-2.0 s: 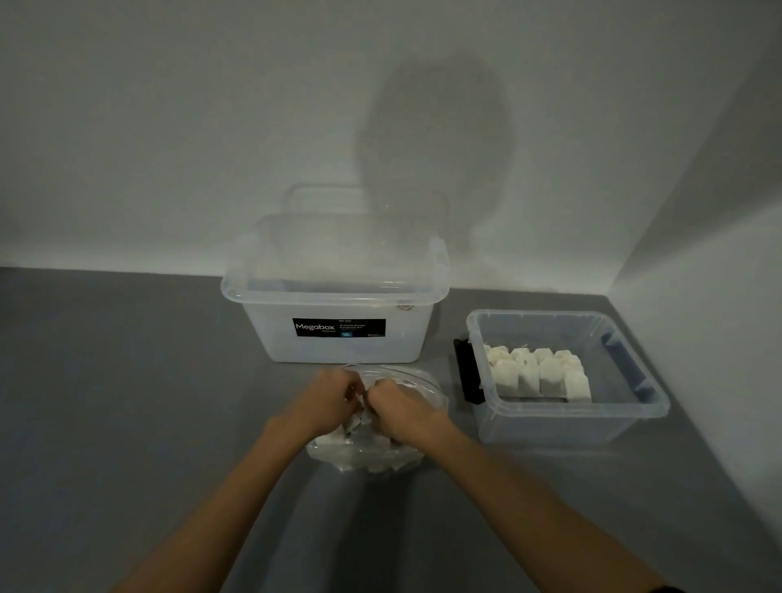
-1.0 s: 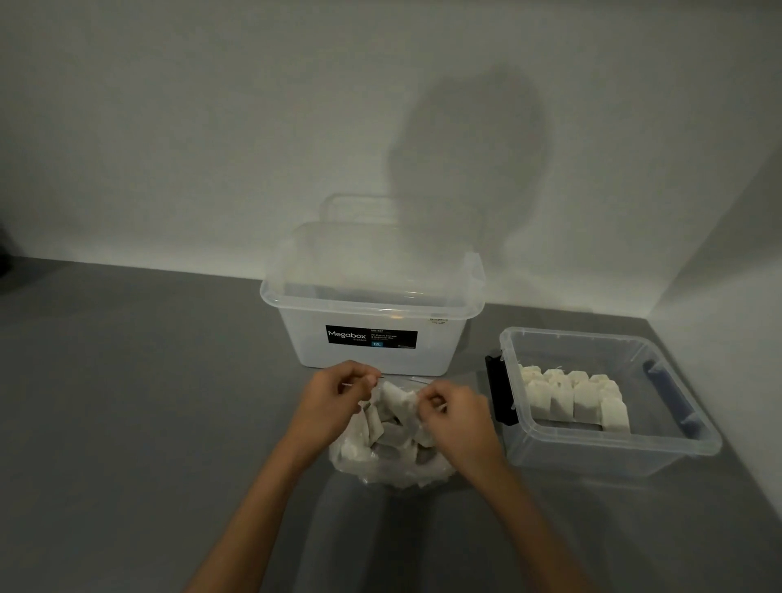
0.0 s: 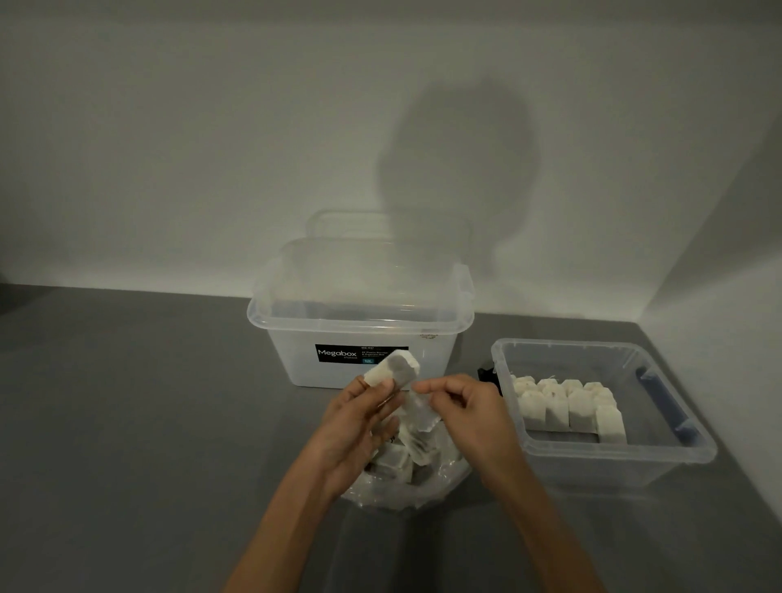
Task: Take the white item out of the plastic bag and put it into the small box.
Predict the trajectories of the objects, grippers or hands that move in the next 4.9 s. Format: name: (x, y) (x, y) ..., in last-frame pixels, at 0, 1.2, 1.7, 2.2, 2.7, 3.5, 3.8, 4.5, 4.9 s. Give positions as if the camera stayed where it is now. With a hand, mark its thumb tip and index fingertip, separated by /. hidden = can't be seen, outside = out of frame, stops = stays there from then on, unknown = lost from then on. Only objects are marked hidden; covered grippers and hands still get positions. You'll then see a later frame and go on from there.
white tea bag: (393, 369) (393, 384) (401, 384) (450, 369) (530, 349) (565, 417) stops
white tea bag: (422, 412) (428, 391) (421, 401) (439, 338) (554, 310) (594, 419) (591, 424) stops
left hand: (396, 384)/(398, 372) (403, 361)/(409, 361) (410, 383)/(413, 372) (429, 349)/(435, 349) (522, 331)/(523, 327) (560, 397)/(557, 391) (555, 395)/(548, 383) (574, 382)/(566, 377) (469, 335)/(463, 337)
right hand: (430, 390)/(412, 386) (435, 388)/(422, 371) (430, 395)/(418, 360) (458, 321)/(453, 322) (561, 288)/(556, 290) (599, 399)/(590, 406) (586, 397)/(579, 401) (602, 355)/(591, 362) (509, 334)/(491, 339)

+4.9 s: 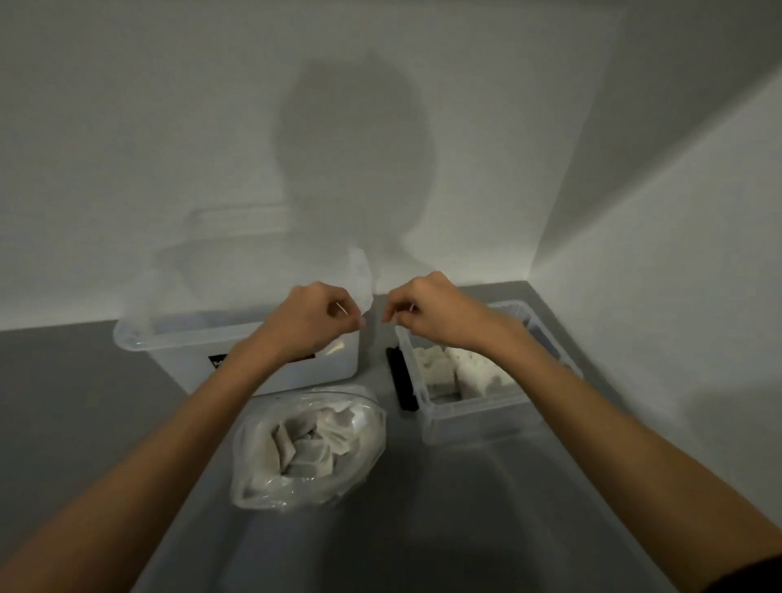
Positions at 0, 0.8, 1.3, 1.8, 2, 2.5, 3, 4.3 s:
white tea bag: hidden (284, 448) (289, 423) (266, 432) (257, 429) (289, 413) (311, 389) (443, 376)
white tea bag: hidden hidden hidden hidden (308, 461) (306, 382) (321, 374) (463, 377)
left hand: (364, 319)/(359, 321) (259, 429)/(269, 425) (283, 404)/(285, 404) (258, 409)/(260, 402) (237, 412)/(246, 410) (299, 383)/(295, 401) (315, 373)/(315, 379) (438, 344)/(440, 352)
right hand: (401, 312)/(385, 319) (299, 443)/(299, 450) (325, 420)/(308, 427) (311, 449)/(313, 441) (310, 439)/(312, 446) (310, 392)/(309, 388) (322, 355)/(310, 334) (472, 358)/(466, 364)

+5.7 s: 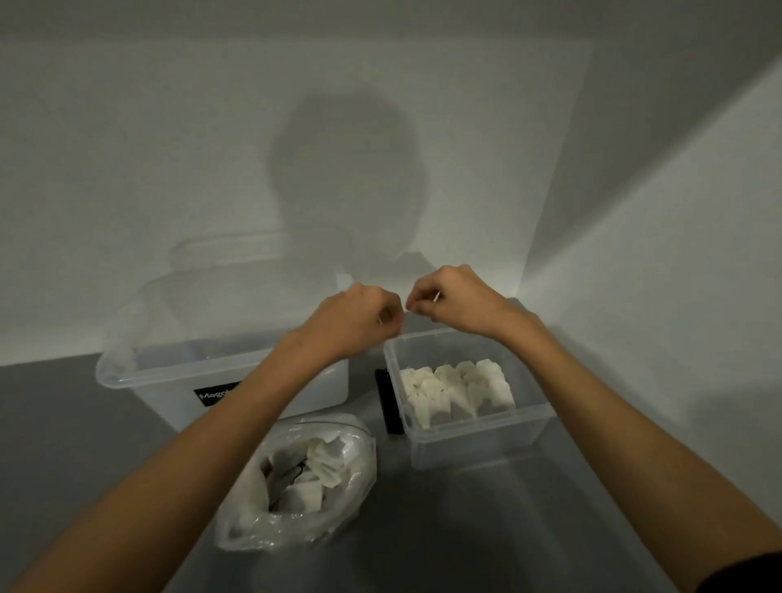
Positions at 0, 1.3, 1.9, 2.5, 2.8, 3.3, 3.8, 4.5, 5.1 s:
white tea bag: hidden hidden (280, 427) (280, 437) (276, 438) (261, 458) (257, 471) (277, 433) (264, 412)
white tea bag: hidden hidden hidden hidden hidden hidden hidden (261, 410) (287, 384)
left hand: (401, 323)/(403, 320) (297, 453)/(301, 459) (266, 443)/(265, 443) (286, 441)/(289, 429) (285, 433)/(284, 414) (259, 438)/(257, 440) (238, 453)/(257, 457) (272, 419)/(282, 416) (275, 392)/(276, 384)
right hand: (413, 303)/(407, 306) (335, 436)/(317, 432) (299, 427)/(296, 424) (304, 415)/(298, 420) (285, 424)/(282, 422) (317, 451)/(314, 450) (302, 440)/(307, 444) (306, 386)/(295, 377) (319, 357)/(316, 354)

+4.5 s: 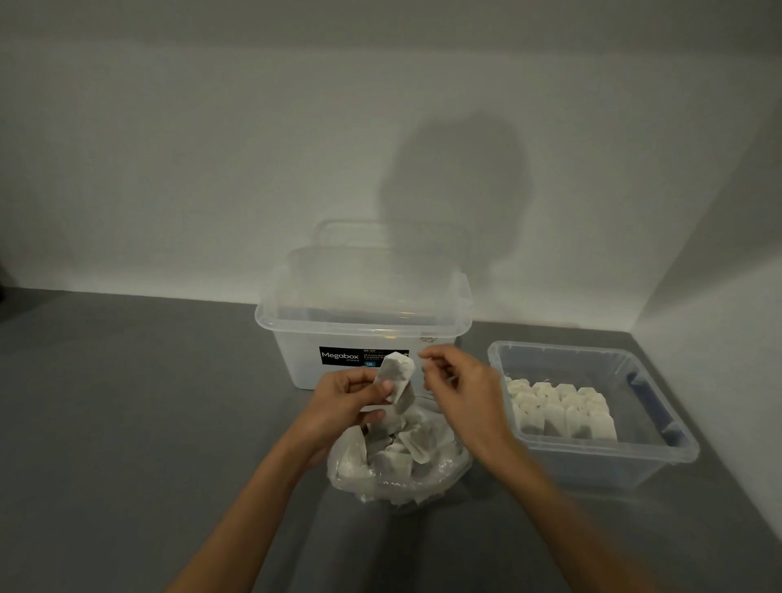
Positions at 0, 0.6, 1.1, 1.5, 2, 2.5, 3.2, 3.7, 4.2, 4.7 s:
white tea bag: (398, 396) (393, 374) (558, 377) (582, 422) (567, 429) (575, 425) stops
white tea bag: (396, 370) (433, 351) (643, 374) (628, 415) (611, 424) (601, 428) stops
left hand: (393, 384)/(399, 384) (399, 361)/(400, 354) (556, 359)/(561, 350) (581, 404)/(583, 400) (576, 414)/(570, 405) (567, 390)/(564, 388) (384, 413)/(389, 413) (383, 445)/(387, 440) (387, 427)/(390, 429) (373, 408)/(377, 422)
right hand: (427, 362)/(418, 352) (447, 338)/(444, 335) (630, 351)/(627, 354) (626, 386)/(610, 388) (601, 393)/(588, 394) (609, 376)/(593, 373) (416, 413)/(413, 415) (413, 444)/(414, 440) (413, 439)/(417, 441) (407, 421)/(407, 430)

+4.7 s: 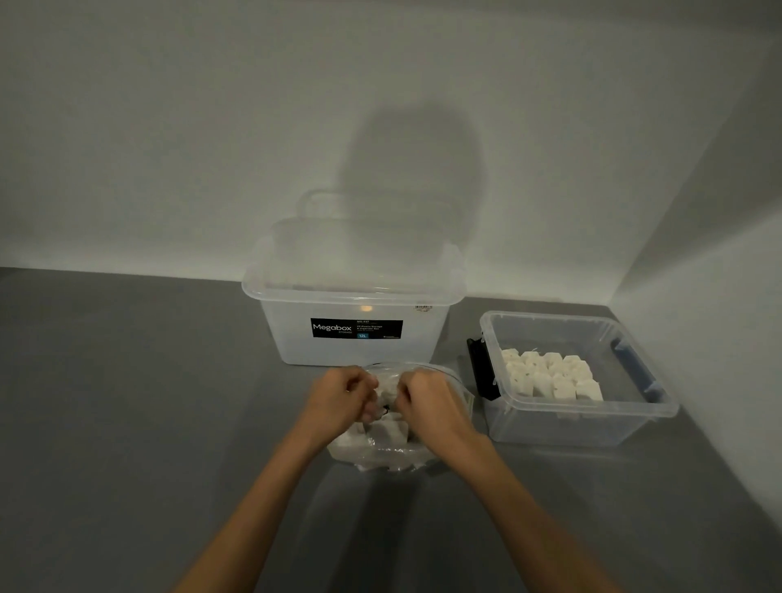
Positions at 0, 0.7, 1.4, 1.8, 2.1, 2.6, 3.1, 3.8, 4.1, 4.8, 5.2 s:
white tea bag: (384, 391) (389, 377) (383, 375) (394, 347) (439, 343) (530, 317) (539, 381) (541, 393) stops
white tea bag: (393, 394) (400, 390) (418, 376) (428, 343) (456, 323) (560, 306) (575, 379) (565, 395) stops
left hand: (370, 376)/(375, 391) (397, 381)/(387, 370) (393, 346)/(389, 349) (386, 335)/(404, 340) (451, 334)/(447, 329) (549, 313)/(536, 308) (541, 358)/(539, 356) (518, 372)/(516, 361) (540, 346)/(532, 332) (367, 407)/(379, 403) (361, 403)/(377, 398)
right hand: (404, 389)/(405, 398) (421, 373)/(418, 358) (421, 357)/(415, 354) (446, 342)/(439, 333) (470, 320)/(465, 309) (566, 292)/(559, 289) (581, 350)/(574, 360) (555, 366)/(553, 370) (548, 331)/(537, 325) (397, 422)/(393, 417) (400, 423)/(398, 423)

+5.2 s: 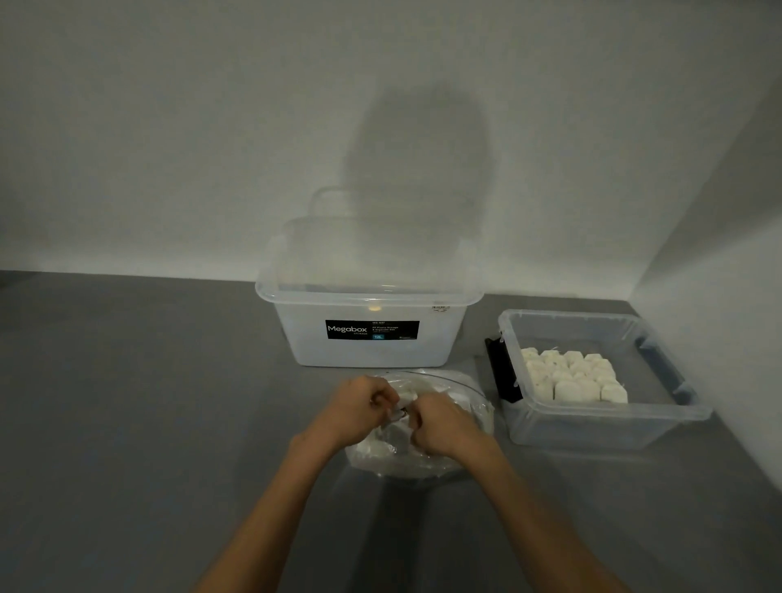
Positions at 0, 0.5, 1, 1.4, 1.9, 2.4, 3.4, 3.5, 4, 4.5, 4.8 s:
white tea bag: hidden (413, 391) (401, 399) (389, 409) (398, 382) (548, 323) (539, 390) (536, 390) stops
white tea bag: hidden hidden hidden hidden (439, 393) (619, 312) (608, 364) (599, 368) (554, 390) (551, 389) (580, 383)
left hand: (379, 407)/(395, 402) (401, 385)/(406, 382) (402, 381)/(401, 385) (387, 389)/(388, 387) (397, 363)/(399, 354) (538, 305)/(539, 303) (527, 364)/(524, 355) (524, 363)/(521, 356) (537, 314)/(535, 315) (501, 311)/(496, 316) (471, 319)/(468, 319)
right hand: (419, 427)/(417, 427) (432, 401)/(422, 394) (420, 395)/(410, 395) (411, 423)/(407, 410) (431, 373)/(428, 367) (618, 291)/(618, 292) (600, 348)/(597, 349) (594, 352)/(589, 353) (534, 376)/(533, 380) (528, 372)/(528, 367) (526, 280)/(525, 287)

